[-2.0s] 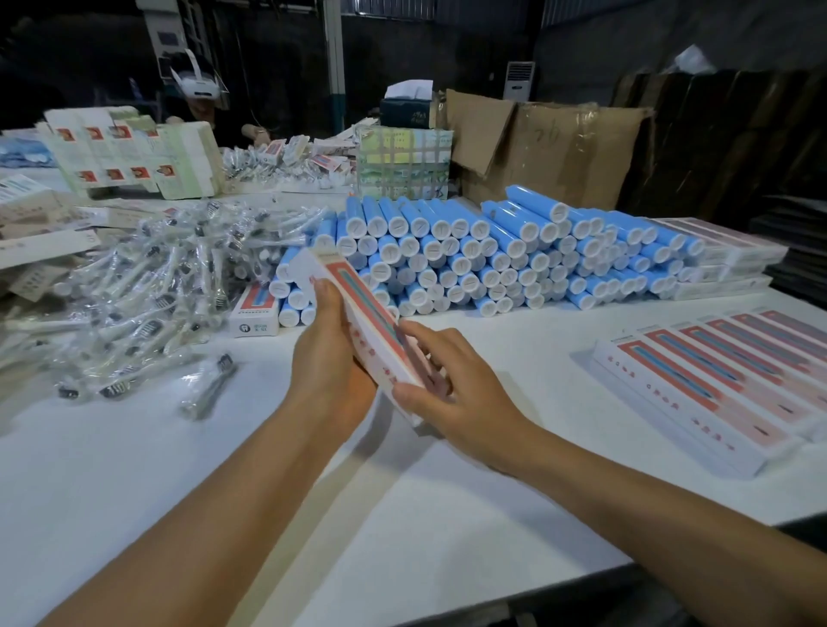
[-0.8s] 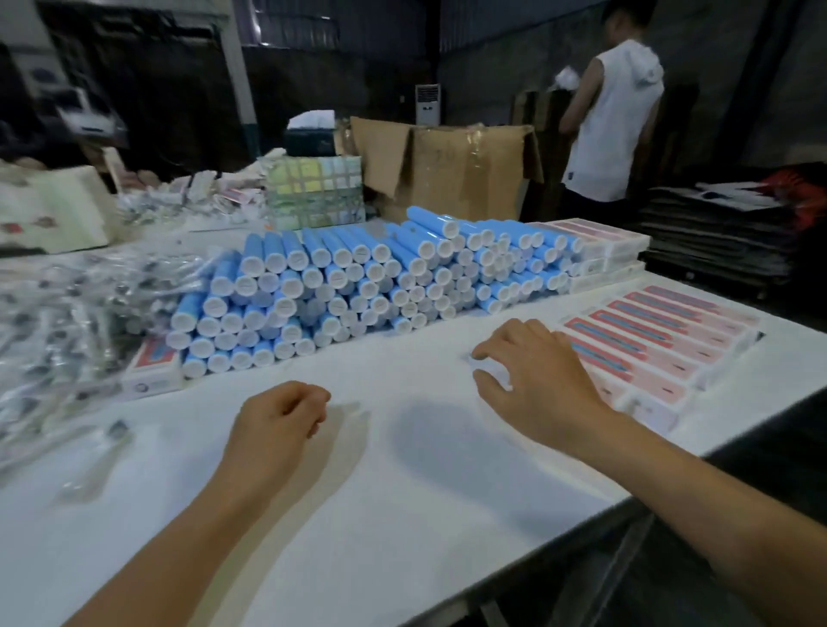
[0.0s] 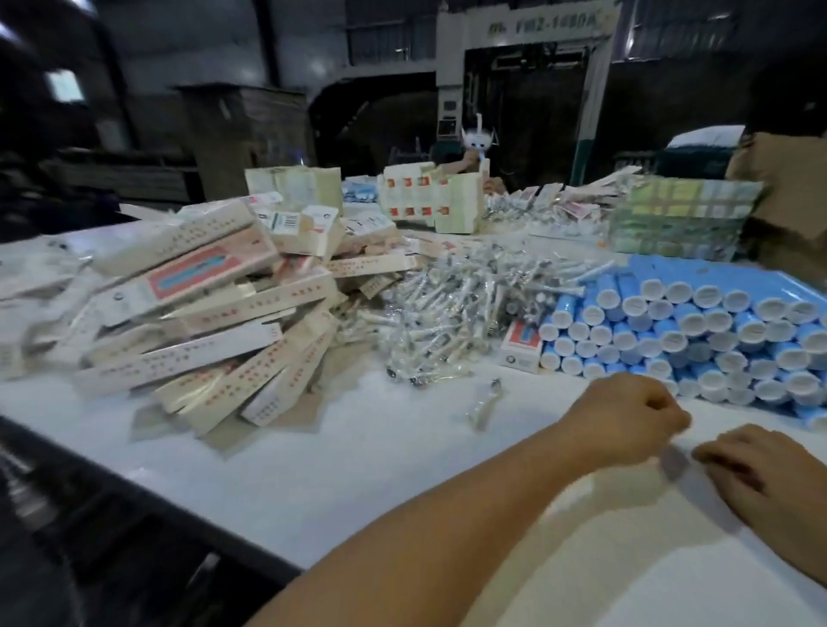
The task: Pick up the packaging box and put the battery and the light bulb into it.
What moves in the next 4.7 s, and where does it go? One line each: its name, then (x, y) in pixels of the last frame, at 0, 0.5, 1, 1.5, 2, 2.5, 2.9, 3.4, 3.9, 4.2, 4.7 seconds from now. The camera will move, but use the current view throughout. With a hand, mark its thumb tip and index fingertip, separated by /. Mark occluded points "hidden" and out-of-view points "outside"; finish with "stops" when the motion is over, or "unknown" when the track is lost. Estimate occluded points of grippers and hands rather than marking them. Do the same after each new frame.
white and pink packaging box: hidden hidden hidden (625, 386) (678, 407) (614, 449) (611, 455) (614, 448) (625, 441) stops
blue cylindrical handle (battery): outside outside outside outside outside outside outside outside (788, 442) hidden hidden

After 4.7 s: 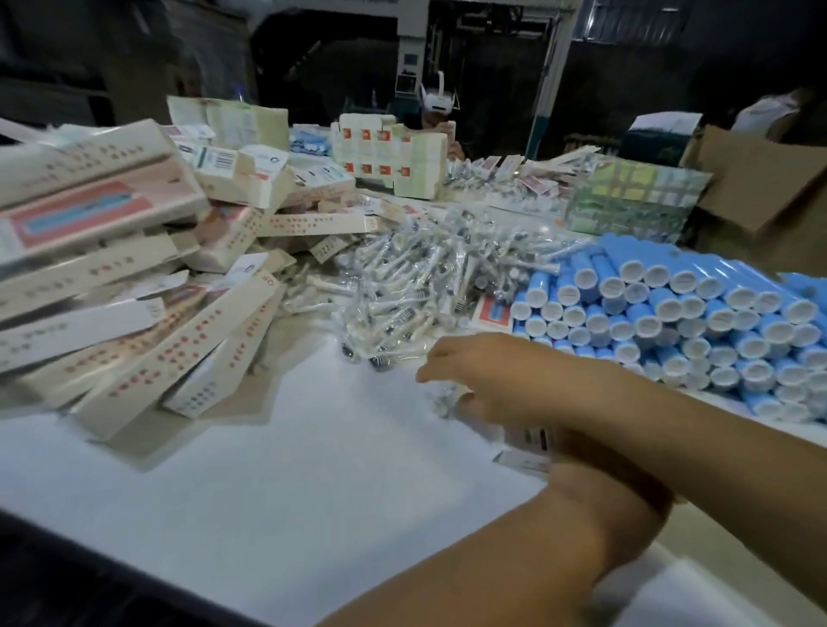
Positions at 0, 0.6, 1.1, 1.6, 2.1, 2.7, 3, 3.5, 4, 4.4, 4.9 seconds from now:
white and pink packaging box: (600, 437) (595, 440) (616, 445) (597, 416) (618, 416) (614, 423) (615, 425) (637, 430) (633, 431) (635, 435) (618, 429)
plastic-wrapped white brush head (bulb): (447, 398) (720, 347) (730, 429) hidden hidden hidden hidden hidden hidden hidden hidden
right hand: (456, 399)/(416, 382) (746, 307)/(777, 297) (754, 410)/(768, 427) (787, 419)/(785, 423) (736, 429)/(754, 417) (728, 432)/(723, 398) (729, 427)/(718, 401) (753, 425)/(741, 410) (757, 422)/(729, 411) (750, 439)/(729, 406) (745, 432)/(753, 442)

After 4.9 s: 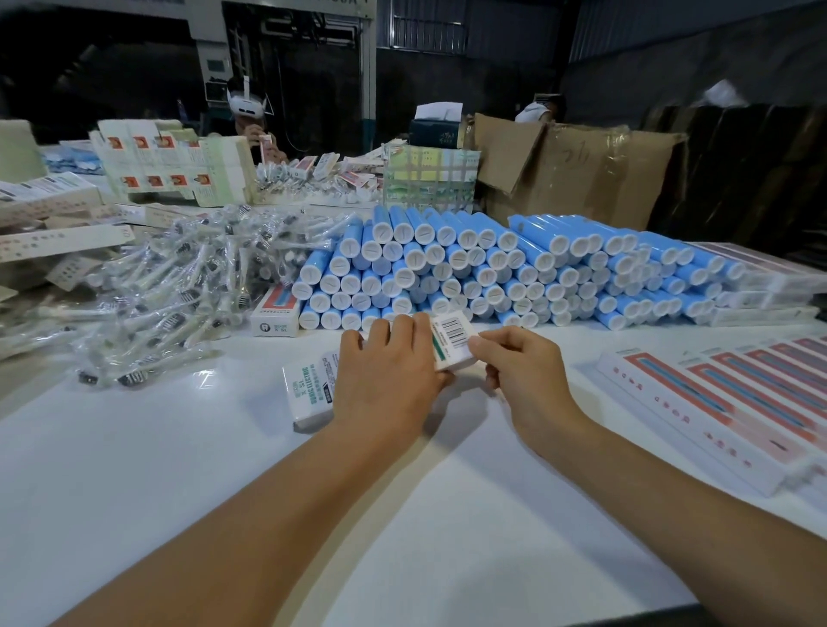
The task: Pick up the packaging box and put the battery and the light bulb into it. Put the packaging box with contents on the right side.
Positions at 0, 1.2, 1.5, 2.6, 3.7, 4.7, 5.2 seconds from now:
white and pink packaging box: (380, 371) (374, 378) (399, 301) (665, 425) hidden (668, 423) (668, 423)
left hand: (454, 360)/(415, 299) (454, 362)/(416, 300) (420, 238)/(422, 254) (409, 348)/(420, 357) (306, 296)/(296, 327) unknown
right hand: (469, 342)/(470, 347) (467, 349)/(465, 359) (429, 338)/(446, 280) (689, 440)/(707, 402) (432, 393)/(419, 396) (423, 383)/(414, 389) (460, 353)/(451, 345)

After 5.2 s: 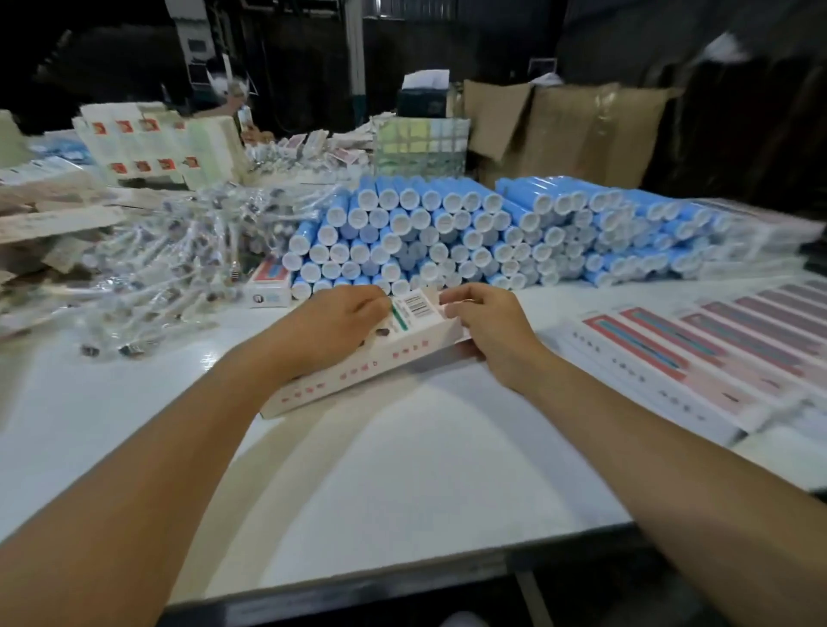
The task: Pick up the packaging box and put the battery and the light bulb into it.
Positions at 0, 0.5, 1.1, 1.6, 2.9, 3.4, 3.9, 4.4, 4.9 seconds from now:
white and pink packaging box: (366, 353) (359, 348) (374, 350) (374, 350) (382, 346) (382, 346) (382, 346) (365, 336) (371, 332)
blue cylindrical handle (battery): hidden hidden (515, 200) (533, 134) hidden hidden hidden hidden hidden
plastic-wrapped white brush head (bulb): (158, 340) (158, 340) (158, 340) (158, 340) (158, 340) (130, 349) (312, 238) (498, 303) (461, 293)
left hand: (391, 297)/(394, 321) (421, 343)/(395, 293) (434, 345)/(411, 299) (437, 347)/(414, 299) (426, 345)/(404, 297) unknown
right hand: (446, 312)/(437, 304) (460, 278)/(447, 280) (507, 182)/(519, 186) (520, 123)/(542, 82) (459, 236)/(451, 259) (145, 340)/(137, 345) (309, 201)/(297, 182) (497, 291)/(505, 288) (465, 280)/(467, 276)

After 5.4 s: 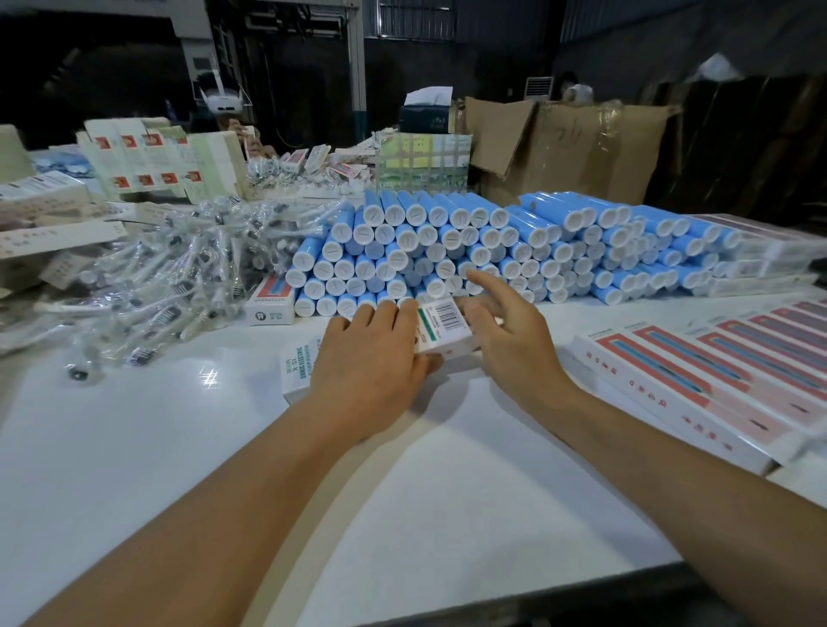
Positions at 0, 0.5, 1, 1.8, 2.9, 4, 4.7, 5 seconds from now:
left hand: (439, 342)/(412, 288) (428, 333)/(396, 279) (438, 338)/(406, 281) (441, 342)/(404, 295) (433, 347)/(420, 288) (440, 351)/(411, 286) (440, 349)/(405, 284) (446, 353)/(414, 287)
right hand: (471, 299)/(460, 270) (457, 320)/(442, 334) (462, 324)/(457, 335) (467, 323)/(455, 283) (459, 324)/(452, 305) (470, 322)/(443, 297) (461, 326)/(465, 342) (457, 315)/(460, 313)

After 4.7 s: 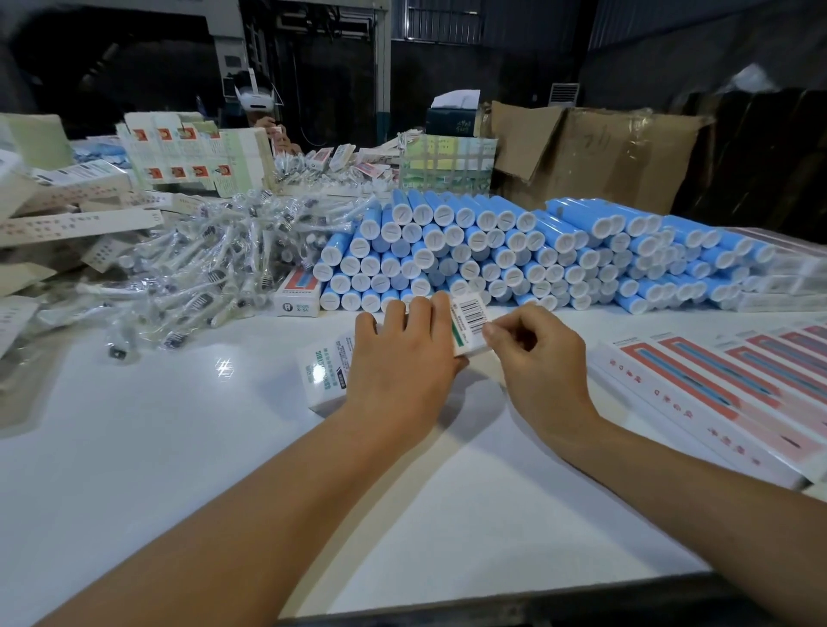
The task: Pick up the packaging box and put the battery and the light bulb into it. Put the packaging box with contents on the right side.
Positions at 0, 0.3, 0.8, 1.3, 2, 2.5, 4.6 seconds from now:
white and pink packaging box: (397, 352) (400, 356) (395, 356) (388, 352) (405, 328) (545, 334) hidden
left hand: (465, 347)/(433, 281) (470, 352)/(441, 285) (464, 348)/(435, 285) (458, 334)/(428, 280) (374, 268)/(410, 282) (381, 277)/(417, 306) unknown
right hand: (487, 326)/(491, 342) (483, 315)/(487, 313) (480, 320)/(482, 325) (481, 321)/(481, 331) (421, 361)/(419, 302) (552, 368)/(545, 306) unknown

